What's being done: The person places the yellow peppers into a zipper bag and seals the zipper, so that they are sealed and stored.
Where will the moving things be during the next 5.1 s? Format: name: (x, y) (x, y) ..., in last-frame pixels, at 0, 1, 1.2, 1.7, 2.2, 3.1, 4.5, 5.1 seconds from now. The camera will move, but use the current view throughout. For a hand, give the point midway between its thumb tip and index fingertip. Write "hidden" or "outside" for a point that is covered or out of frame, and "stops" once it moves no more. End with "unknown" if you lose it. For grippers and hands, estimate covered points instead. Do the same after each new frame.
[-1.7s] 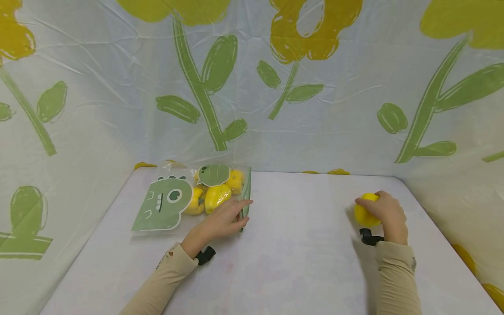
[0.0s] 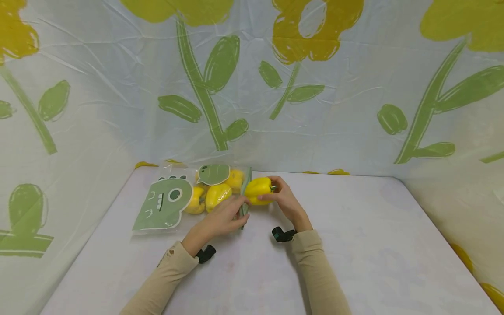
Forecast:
yellow bell pepper: (259, 191) (245, 198) (242, 198) (230, 196) (229, 195) (223, 200) stops
left hand: (249, 212) (248, 213) (249, 213) (249, 213) (249, 213) (251, 212) (246, 229) (243, 230)
right hand: (263, 188) (257, 198) (255, 199) (247, 200) (251, 204) (249, 205) (254, 231) (252, 231)

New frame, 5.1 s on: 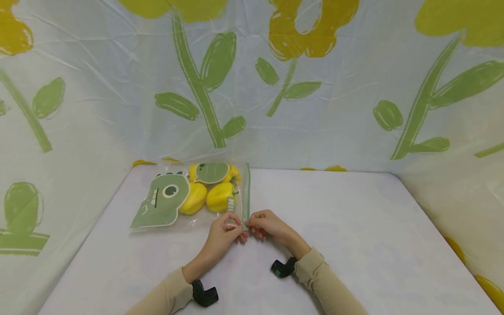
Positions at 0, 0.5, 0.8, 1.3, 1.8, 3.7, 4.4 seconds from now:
yellow bell pepper: (220, 197) (220, 197) (220, 197) (220, 197) (220, 197) (220, 197) (237, 199)
clear zipper bag with green dinosaur print: (193, 196) (194, 196) (195, 197) (195, 196) (195, 197) (194, 197) (211, 197)
left hand: (242, 227) (242, 228) (243, 230) (242, 230) (244, 232) (151, 189) (172, 198)
right hand: (250, 228) (249, 206) (248, 194) (246, 191) (247, 172) (249, 197) (264, 198)

